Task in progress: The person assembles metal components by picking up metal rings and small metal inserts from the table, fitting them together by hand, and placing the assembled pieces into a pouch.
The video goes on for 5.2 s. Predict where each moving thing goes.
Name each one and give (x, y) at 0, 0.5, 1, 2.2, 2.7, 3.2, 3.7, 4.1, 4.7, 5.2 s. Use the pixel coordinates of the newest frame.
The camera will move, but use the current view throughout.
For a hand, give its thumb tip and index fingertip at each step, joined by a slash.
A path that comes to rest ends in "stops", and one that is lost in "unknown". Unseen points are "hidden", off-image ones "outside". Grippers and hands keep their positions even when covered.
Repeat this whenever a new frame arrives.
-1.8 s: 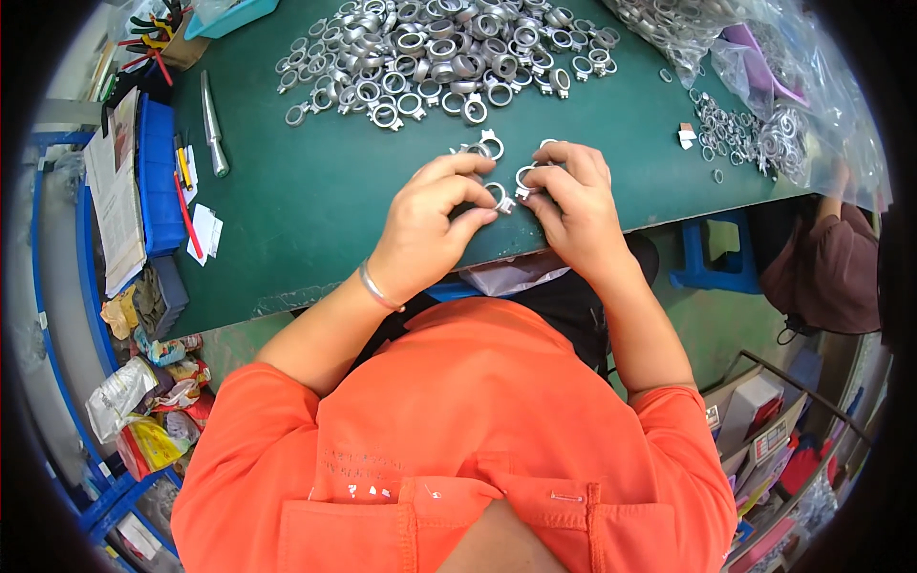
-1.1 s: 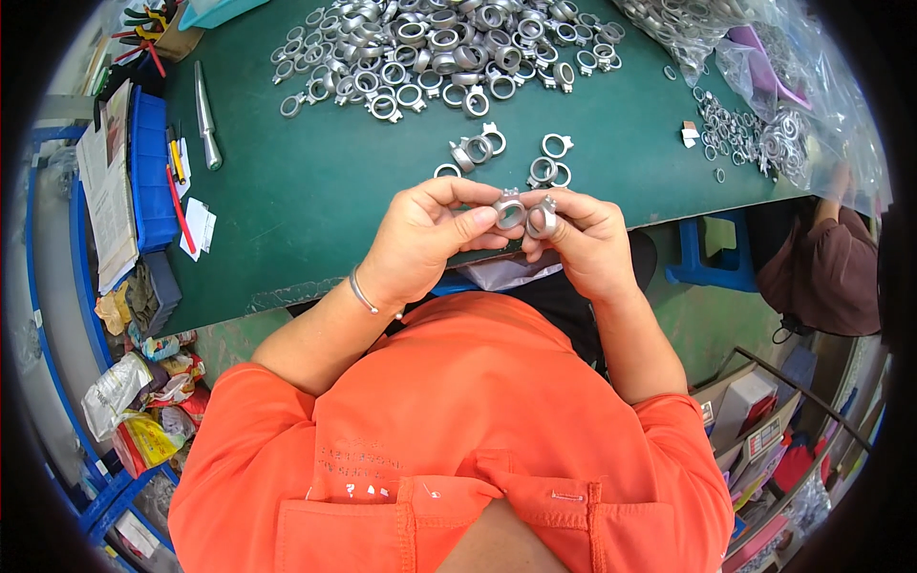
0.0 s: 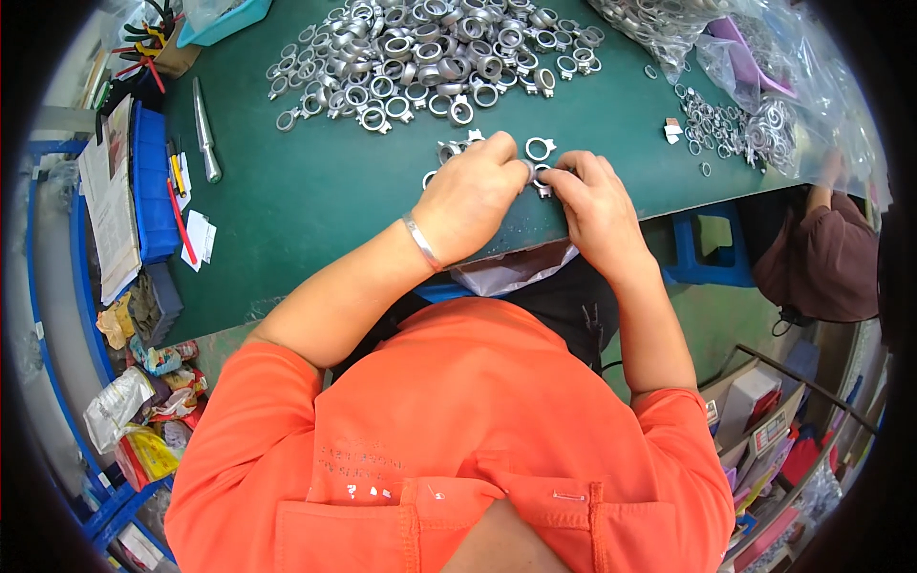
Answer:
silver metal ring: (529, 170) (531, 196) (513, 213) hidden hidden hidden hidden hidden hidden hidden
silver metal ring: (543, 178) (554, 193) (540, 224) hidden hidden hidden hidden hidden hidden hidden
silver metal ring: (537, 149) (537, 149) (537, 149) (535, 175) (558, 199) (551, 233) hidden hidden hidden hidden
silver metal ring: (476, 140) (476, 140) (476, 140) (471, 171) (491, 182) (527, 236) hidden hidden hidden hidden
silver metal ring: hidden hidden hidden hidden hidden (462, 166) (462, 166) (487, 178) (527, 238) hidden
silver metal ring: (431, 180) (431, 180) (431, 180) hidden hidden hidden (433, 193) (458, 192) (506, 238) hidden
left hand: (505, 186)/(521, 179) (521, 213)/(539, 182) (516, 228)/(510, 200) (475, 182)/(475, 160) (485, 191)/(496, 176) (455, 177)/(454, 146) (440, 210)/(433, 177) (452, 209)/(445, 189) (504, 262)/(494, 221) (440, 201)/(431, 192)
right hand: (564, 195)/(552, 176) (559, 200)/(559, 178) (538, 223)/(529, 199) (534, 189)/(546, 184) (544, 199)/(536, 181) (541, 226)/(528, 208) (535, 228)/(520, 216) (491, 198)/(498, 186) (521, 249)/(503, 212) (534, 292)/(521, 287)

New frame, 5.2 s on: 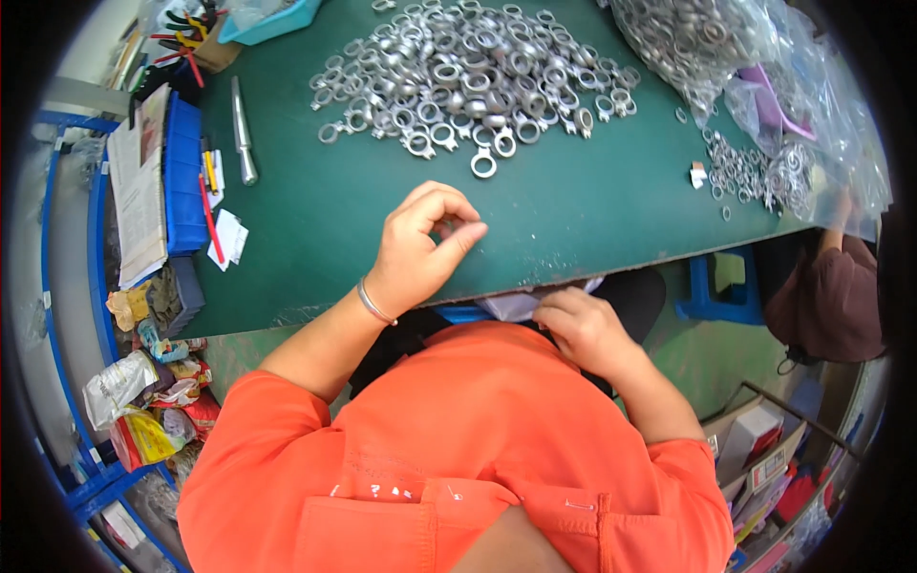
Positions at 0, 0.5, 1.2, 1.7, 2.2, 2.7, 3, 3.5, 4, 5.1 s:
silver metal ring: hidden hidden hidden (495, 243) (521, 250) (519, 261) (522, 263) (544, 263) (578, 310) hidden
silver metal ring: hidden hidden hidden (541, 238) (561, 258) (562, 266) (564, 290) hidden hidden hidden
silver metal ring: hidden hidden hidden hidden (543, 234) (543, 234) (543, 234) (543, 234) (543, 234) (525, 261)
silver metal ring: hidden hidden hidden hidden hidden (578, 229) (578, 229) (578, 229) (578, 229) (572, 295)
left hand: (478, 230)/(471, 222) (335, 44)/(336, 42) (493, 143)/(471, 128) (493, 261)/(486, 246) (503, 258)/(505, 243) (501, 257)/(511, 238) (507, 269)/(515, 241) (517, 277)/(525, 247) (498, 253)/(504, 233) (517, 260)/(516, 239)
right hand: (555, 324)/(544, 318) (513, 222)/(496, 199) (512, 247)/(507, 208) (555, 245)/(561, 229) (566, 246)/(554, 231) (559, 259)/(552, 246) (583, 288)/(569, 289) (541, 283)/(547, 247) (574, 303)/(565, 295) (574, 291)/(564, 274)

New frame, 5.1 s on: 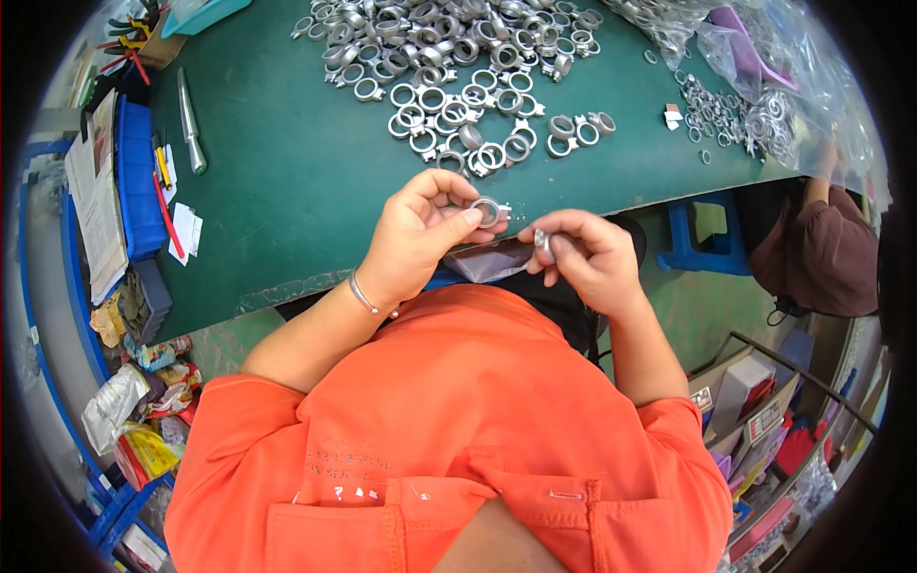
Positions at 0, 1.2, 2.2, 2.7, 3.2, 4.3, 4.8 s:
silver metal ring: (487, 213) (521, 246) hidden hidden hidden hidden hidden
silver metal ring: hidden hidden (459, 189) (476, 206) (506, 221) hidden hidden
silver metal ring: hidden hidden (534, 193) (540, 241) (522, 214) hidden hidden
silver metal ring: hidden hidden (482, 162) (482, 162) (482, 162) (476, 170) (483, 198)
silver metal ring: hidden hidden (524, 137) (524, 137) (524, 137) (531, 189) (558, 239)
left hand: (478, 213)/(476, 191) (481, 226)/(477, 211) (470, 199)/(475, 176) (469, 201)/(476, 187) (493, 236)/(478, 214) (469, 192)/(465, 181) (477, 217)/(483, 158)
right hand: (546, 242)/(533, 225) (522, 242)/(508, 223) (547, 186)/(540, 176) (549, 233)/(550, 241) (513, 233)/(511, 205) (529, 213)/(538, 202) (555, 237)/(537, 218)

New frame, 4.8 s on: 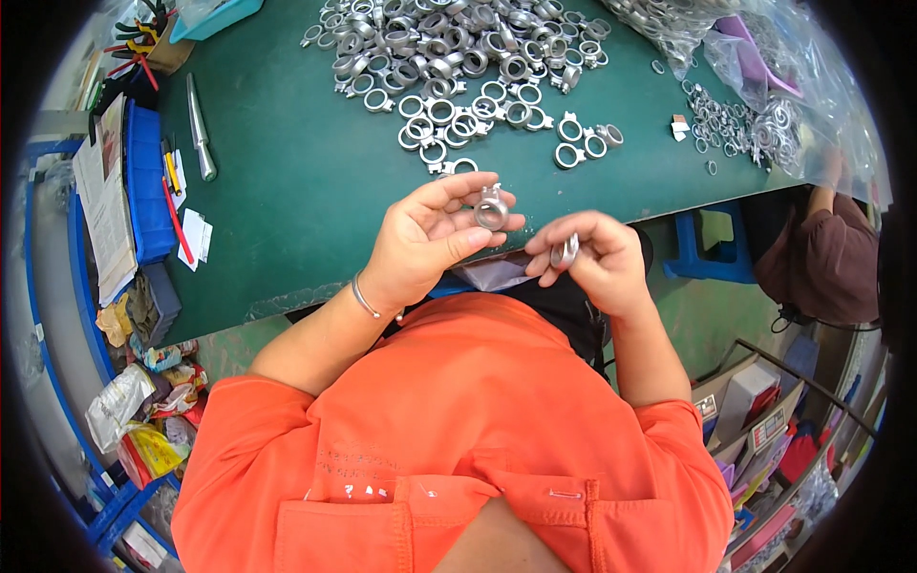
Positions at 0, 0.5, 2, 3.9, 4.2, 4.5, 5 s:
silver metal ring: (491, 211) (499, 231) hidden hidden hidden hidden hidden
silver metal ring: hidden (452, 179) (452, 179) (472, 218) (473, 214) (487, 213) (479, 211)
silver metal ring: (463, 168) (463, 168) (463, 168) (544, 228) (547, 270) hidden hidden
left hand: (485, 230)/(491, 171) (492, 232)/(497, 215) (492, 219)/(501, 205) (475, 231)/(471, 190) (473, 227)/(468, 190) (479, 223)/(483, 197) (473, 224)/(462, 186)
right hand: (561, 248)/(544, 230) (510, 249)/(516, 222) (563, 249)/(548, 228) (542, 227)/(531, 217) (562, 259)/(545, 247) (576, 135)/(580, 101) (490, 234)/(503, 196)

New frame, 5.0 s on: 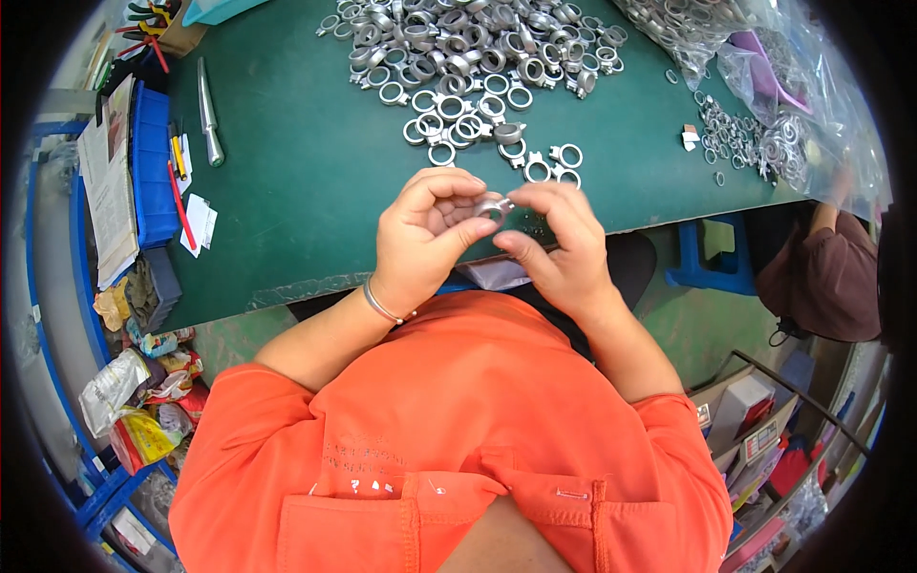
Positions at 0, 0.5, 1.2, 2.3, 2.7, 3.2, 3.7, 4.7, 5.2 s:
silver metal ring: (493, 209) (519, 261) hidden hidden hidden hidden hidden hidden hidden
silver metal ring: (537, 170) (537, 170) (528, 203) (542, 262) (545, 265) hidden hidden hidden hidden
silver metal ring: (567, 179) (567, 179) (570, 216) (558, 265) hidden hidden hidden hidden hidden
silver metal ring: (569, 156) (569, 156) (569, 156) (569, 156) (569, 156) (557, 193) (562, 267) hidden hidden
silver metal ring: hidden hidden hidden hidden hidden (489, 191) (489, 193) (489, 193) (474, 213)
left hand: (485, 222)/(475, 183) (505, 266)/(501, 243) (517, 224)/(513, 213) (532, 272)/(527, 247) (493, 213)/(498, 206) (496, 198)/(508, 168) (476, 178)/(480, 166) (461, 194)/(472, 167) (483, 222)/(479, 207)
right hand: (501, 233)/(517, 196) (530, 266)/(532, 248) (567, 233)/(573, 222) (551, 251)/(546, 241) (570, 277)/(555, 270) (554, 206)/(553, 175) (567, 267)/(554, 254) (571, 275)/(559, 271) (452, 149)/(437, 114)

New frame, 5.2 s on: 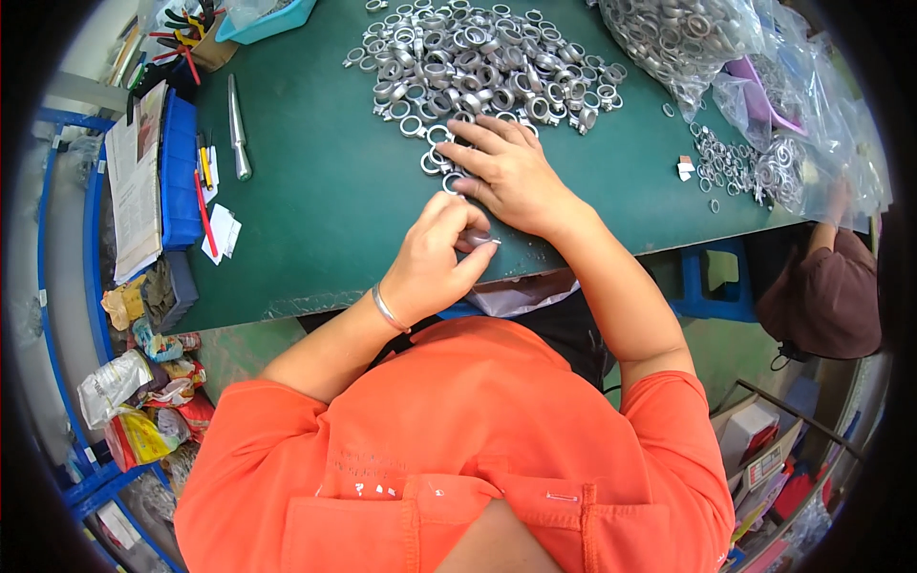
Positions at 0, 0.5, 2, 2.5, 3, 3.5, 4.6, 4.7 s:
silver metal ring: (480, 239) (492, 237) (540, 256) (529, 263) (544, 251) (529, 293) hidden hidden
silver metal ring: hidden (545, 204) (585, 256) (547, 293) hidden hidden hidden hidden
silver metal ring: hidden hidden (570, 203) (570, 203) (578, 247) (581, 296) hidden hidden
silver metal ring: hidden hidden (544, 200) (544, 200) (544, 200) (544, 200) (549, 232) (553, 244)
silver metal ring: hidden (452, 185) (452, 185) (452, 185) (452, 185) (452, 185) (500, 217) (500, 222)
left hand: (488, 248)/(485, 234) (499, 256)/(487, 220) (541, 251)/(546, 239) (531, 254)/(534, 243) (537, 261)/(540, 242) (511, 281)/(522, 266) (493, 233)/(487, 226) (491, 239)/(491, 223)
right hand: (461, 181)/(448, 148) (550, 230)/(552, 209) (585, 248)/(571, 235) (593, 269)/(577, 259) (589, 236)/(584, 228) (581, 286)/(578, 272) (559, 249)/(564, 236) (565, 257)/(570, 238)

